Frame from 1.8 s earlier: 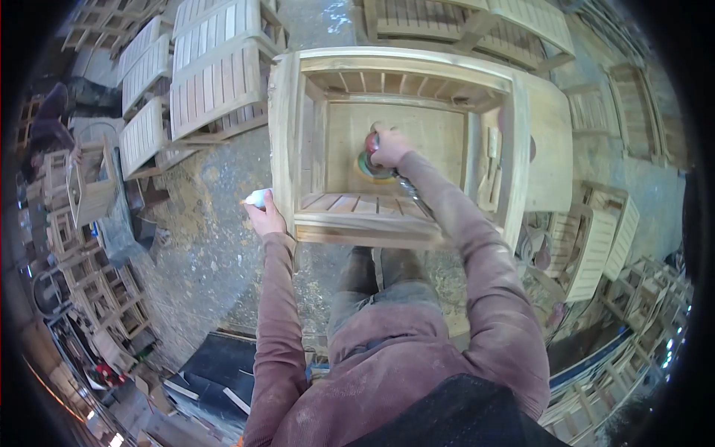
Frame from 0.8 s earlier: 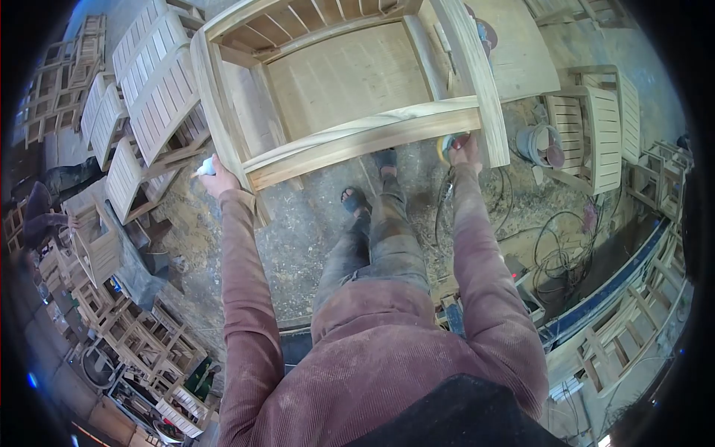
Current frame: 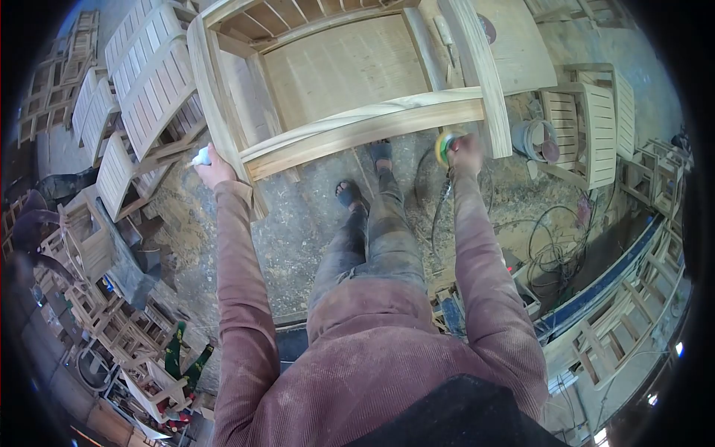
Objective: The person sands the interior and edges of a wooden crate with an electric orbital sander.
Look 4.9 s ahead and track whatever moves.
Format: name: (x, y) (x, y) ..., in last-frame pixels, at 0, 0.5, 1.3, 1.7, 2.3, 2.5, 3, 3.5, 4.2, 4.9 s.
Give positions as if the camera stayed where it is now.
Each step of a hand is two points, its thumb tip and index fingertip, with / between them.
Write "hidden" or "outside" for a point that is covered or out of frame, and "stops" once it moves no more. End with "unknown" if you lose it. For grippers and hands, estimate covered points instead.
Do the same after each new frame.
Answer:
red orbital sander with yellow-green pad: (450, 148) (450, 141) (451, 139) (451, 138) (454, 143) (456, 138) (452, 143) (459, 139) stops
right hand: (452, 149)/(466, 140) (451, 144)/(468, 131) (461, 132)/(462, 133) (455, 127)/(462, 128) (455, 135)/(462, 135) (459, 136)/(465, 137) (453, 136)/(460, 137) (456, 137)/(466, 136) (452, 139)/(463, 136) (450, 133)/(462, 129)

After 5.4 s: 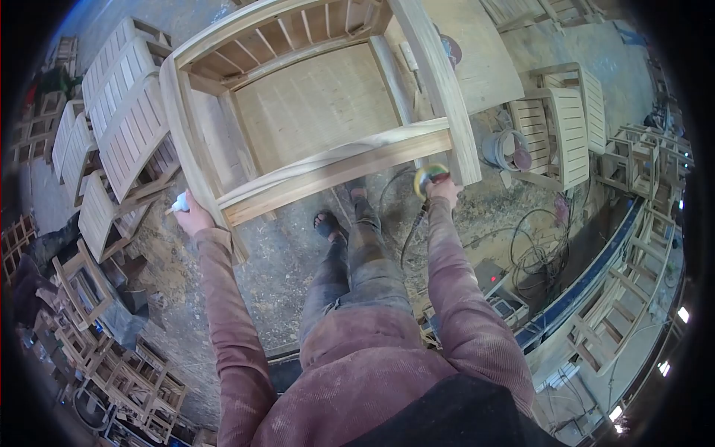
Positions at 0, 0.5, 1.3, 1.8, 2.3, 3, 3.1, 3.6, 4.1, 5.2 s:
red orbital sander with yellow-green pad: (432, 180) (285, 226) (307, 241) (311, 242) (296, 240) (263, 214) (263, 215) (264, 215) (296, 242) (264, 221)
small white glue bottle: (180, 203) (180, 202) hidden hidden hidden (261, 273) (260, 271) (260, 259) hidden (261, 269)
left hand: (187, 189)/(186, 195) (186, 191)/(183, 202) (248, 221)/(242, 216) (270, 218)/(258, 209) (270, 224)/(257, 213) (270, 274)/(258, 269) (268, 271)/(256, 267) (268, 260)/(255, 255) (264, 224)/(254, 221) (268, 269)/(257, 266)
right hand: (428, 184)/(443, 177) (289, 233)/(280, 213) (314, 249)/(309, 223) (318, 251)/(314, 225) (303, 248)/(297, 222) (262, 233)/(254, 214) (263, 238)/(258, 216) (263, 235)/(256, 213) (302, 249)/(298, 223) (266, 236)/(260, 212)

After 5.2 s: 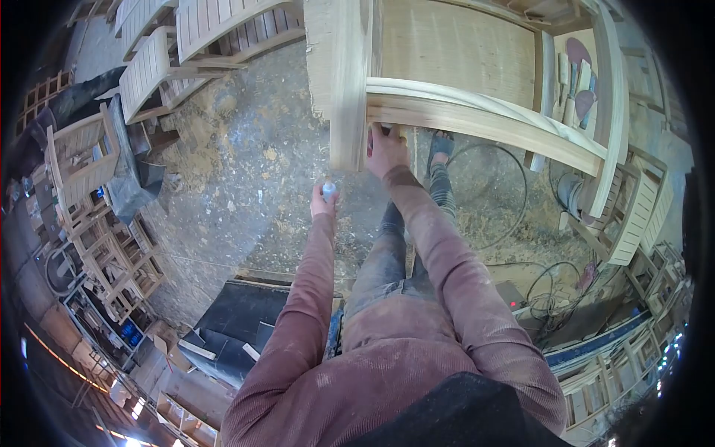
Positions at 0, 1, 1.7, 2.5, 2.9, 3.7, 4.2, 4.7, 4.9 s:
red orbital sander with yellow-green pad: (375, 139) (373, 155) (409, 179) (393, 167) (474, 206) (612, 139) (612, 119) stops
small white glue bottle: (328, 190) (340, 171) (342, 172) (345, 174) (387, 214) (525, 64) hidden hidden hidden
left hand: (338, 194)/(326, 184) (351, 168)/(335, 160) (370, 140)/(352, 123) (353, 179)/(341, 166) (387, 224)/(386, 204) (515, 70)/(518, 56) (509, 49)/(505, 52) (476, 61)/(466, 50) (496, 62)/(485, 38)
right hand: (369, 156)/(376, 127) (371, 170)/(371, 145) (415, 190)/(421, 160) (397, 179)/(400, 146) (478, 231)/(497, 201) (620, 146)/(631, 141) (614, 125)/(623, 119) (587, 126)/(591, 121) (579, 122)/(579, 117)

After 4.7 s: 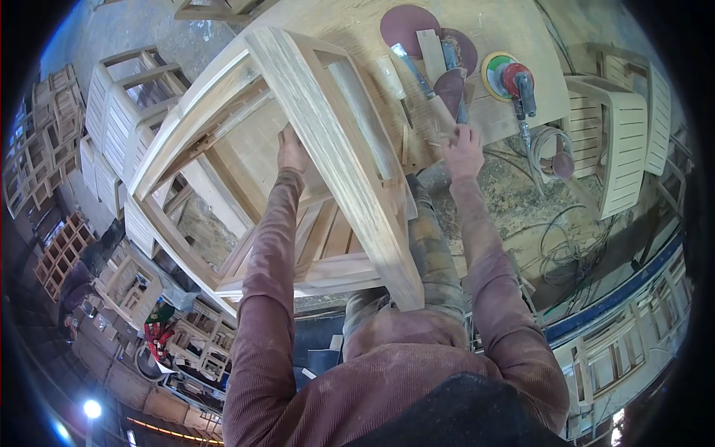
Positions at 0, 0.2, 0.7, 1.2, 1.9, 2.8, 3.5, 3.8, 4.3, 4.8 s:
wood-handled chisel: (428, 93) (418, 100) (402, 101) stops
thin wood sliver: (404, 144) (404, 144) (404, 144) (425, 158) (303, 341) hidden hidden hidden hidden hidden
left hand: (305, 145)/(296, 134) (306, 151)/(286, 131) (284, 172)/(256, 142) (248, 351)/(255, 337) (301, 345)/(299, 341) (268, 255)/(269, 253) (259, 246)/(257, 243) (250, 259)/(252, 252) (263, 252)/(259, 248) (263, 253)/(261, 247)
right hand: (449, 140)/(455, 129) (435, 142)/(433, 136) (420, 147)/(423, 144) (423, 163)/(425, 161) (309, 338)/(311, 338) (252, 317)/(252, 313) (257, 275)/(263, 270) stops

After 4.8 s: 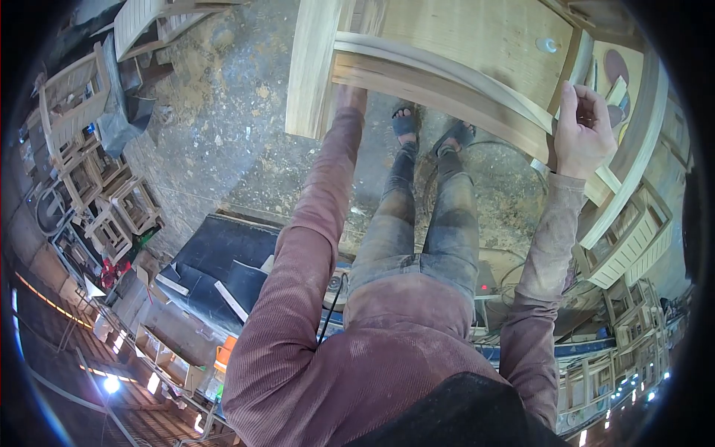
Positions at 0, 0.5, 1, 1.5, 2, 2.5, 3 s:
thin wood sliver: hidden hidden (434, 255) (452, 369) (433, 418) (441, 422) outside
left hand: (368, 77)/(361, 71) (394, 105)/(395, 108) (424, 252)/(419, 242) (434, 380)/(439, 374) (421, 410)/(423, 425) (425, 415)/(428, 418) (427, 446)/outside
right hand: (567, 83)/(573, 89) (554, 113)/(561, 116) (441, 258)/(440, 250) (449, 366)/(453, 359) (446, 417)/(446, 425) (439, 416)/(438, 434) outside

